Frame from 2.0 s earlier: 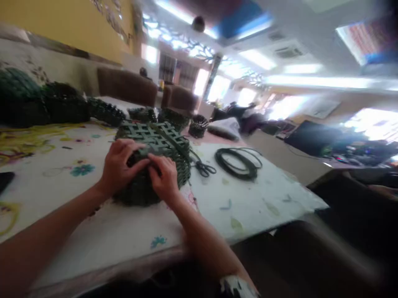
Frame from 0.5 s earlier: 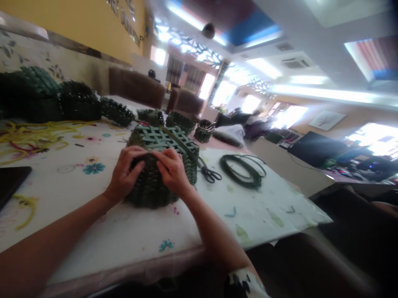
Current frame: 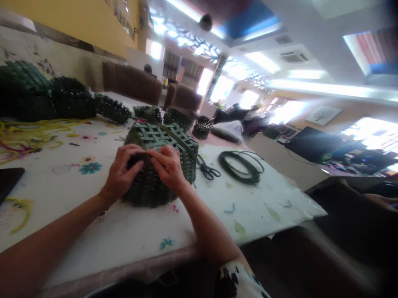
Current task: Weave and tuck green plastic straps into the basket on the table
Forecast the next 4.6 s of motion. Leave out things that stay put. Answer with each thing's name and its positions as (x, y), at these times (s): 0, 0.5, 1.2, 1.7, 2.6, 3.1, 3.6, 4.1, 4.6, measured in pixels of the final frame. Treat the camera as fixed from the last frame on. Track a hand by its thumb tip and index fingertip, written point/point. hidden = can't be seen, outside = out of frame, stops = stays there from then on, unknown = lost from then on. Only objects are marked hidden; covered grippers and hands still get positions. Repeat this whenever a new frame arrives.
left hand: (142, 162)/(143, 153) (144, 160)/(145, 153) (152, 165)/(153, 153) (157, 165)/(153, 152) (157, 172)/(151, 150) (153, 175)/(155, 172) (152, 178)/(155, 174) (154, 178)/(155, 176) (156, 175)/(153, 175)
right hand: (151, 157)/(145, 151) (168, 168)/(160, 168) (165, 166)/(155, 157) (172, 174)/(163, 169) (166, 172)/(164, 174) (162, 172)/(164, 175) stops

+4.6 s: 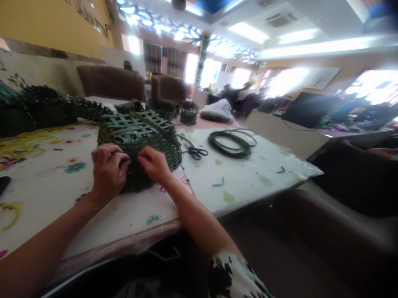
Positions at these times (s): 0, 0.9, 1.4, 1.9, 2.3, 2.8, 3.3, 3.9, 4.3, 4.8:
left hand: (130, 159)/(128, 161) (137, 147)/(135, 146) (131, 152)/(134, 150) (131, 154)/(135, 150) (130, 154)/(135, 152) (127, 155)/(136, 156) (129, 156)/(137, 143) (129, 153)/(131, 138) (137, 152)/(130, 141) (124, 146)/(120, 134)
right hand: (138, 157)/(139, 160) (137, 156)/(142, 159) (140, 160)/(132, 161) (134, 158)/(136, 161) (140, 160)/(141, 162) (145, 155)/(143, 158) (142, 158)/(141, 160) (143, 156)/(141, 159) (143, 156)/(142, 159) (144, 148)/(141, 148)

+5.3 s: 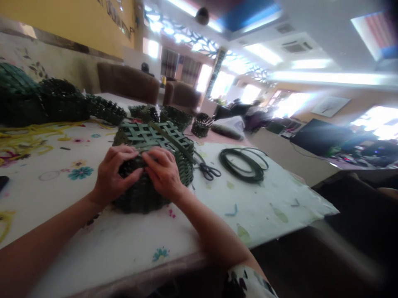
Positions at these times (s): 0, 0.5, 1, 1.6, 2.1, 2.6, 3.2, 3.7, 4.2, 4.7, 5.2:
large green woven basket: (152, 165) (152, 165) (146, 167) (144, 167) (145, 168) (162, 162) (173, 167) (174, 168) (174, 171) (171, 171) (171, 173)
left hand: (140, 167)/(137, 157) (144, 173)/(140, 151) (88, 156)/(91, 144) (105, 193)/(104, 190) (112, 195)/(111, 192) (129, 188)/(137, 180) (151, 214)/(142, 209) (140, 205)/(132, 202) (140, 206)/(129, 203) (137, 200)/(126, 200) (137, 203)/(128, 201)
right hand: (146, 166)/(140, 157) (158, 169)/(148, 157) (148, 182)/(151, 158) (131, 170)/(141, 149) (143, 155)/(152, 147) (187, 111)/(181, 124) (214, 104)/(196, 122) (221, 110)/(203, 127) (223, 117)/(207, 134) (215, 121)/(205, 140) (221, 122)/(213, 145)

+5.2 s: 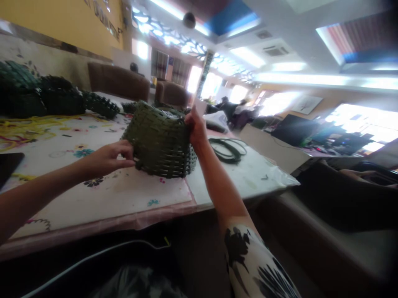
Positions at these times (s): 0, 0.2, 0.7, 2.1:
large green woven basket: (159, 141) (159, 142) (158, 141) (148, 149)
left hand: (135, 162)/(127, 163) (137, 164)/(131, 166) (132, 164)/(132, 160) (141, 150)/(148, 140)
right hand: (193, 103)/(189, 121) (194, 103)/(188, 121) (201, 102)/(192, 122) (150, 154)/(145, 143)

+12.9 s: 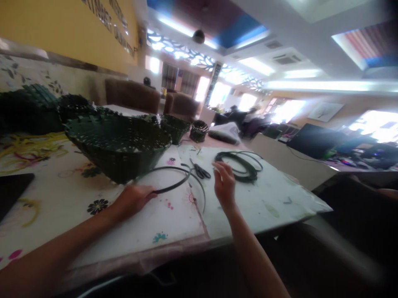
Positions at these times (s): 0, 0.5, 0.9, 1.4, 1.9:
single curled green plastic strap: (171, 179) (169, 183) (169, 187) (169, 188) (171, 177)
black scissors: (199, 170) (198, 166) (199, 170) (209, 173) (200, 201)
left hand: (154, 194)/(154, 196) (154, 200)/(153, 203) (155, 205)/(153, 209) (175, 212)/(176, 208) (163, 184)/(164, 178)
right hand: (215, 170)/(209, 165) (199, 171)/(200, 169) (196, 172)/(199, 168) (205, 173)/(207, 173) (197, 218)/(192, 200)

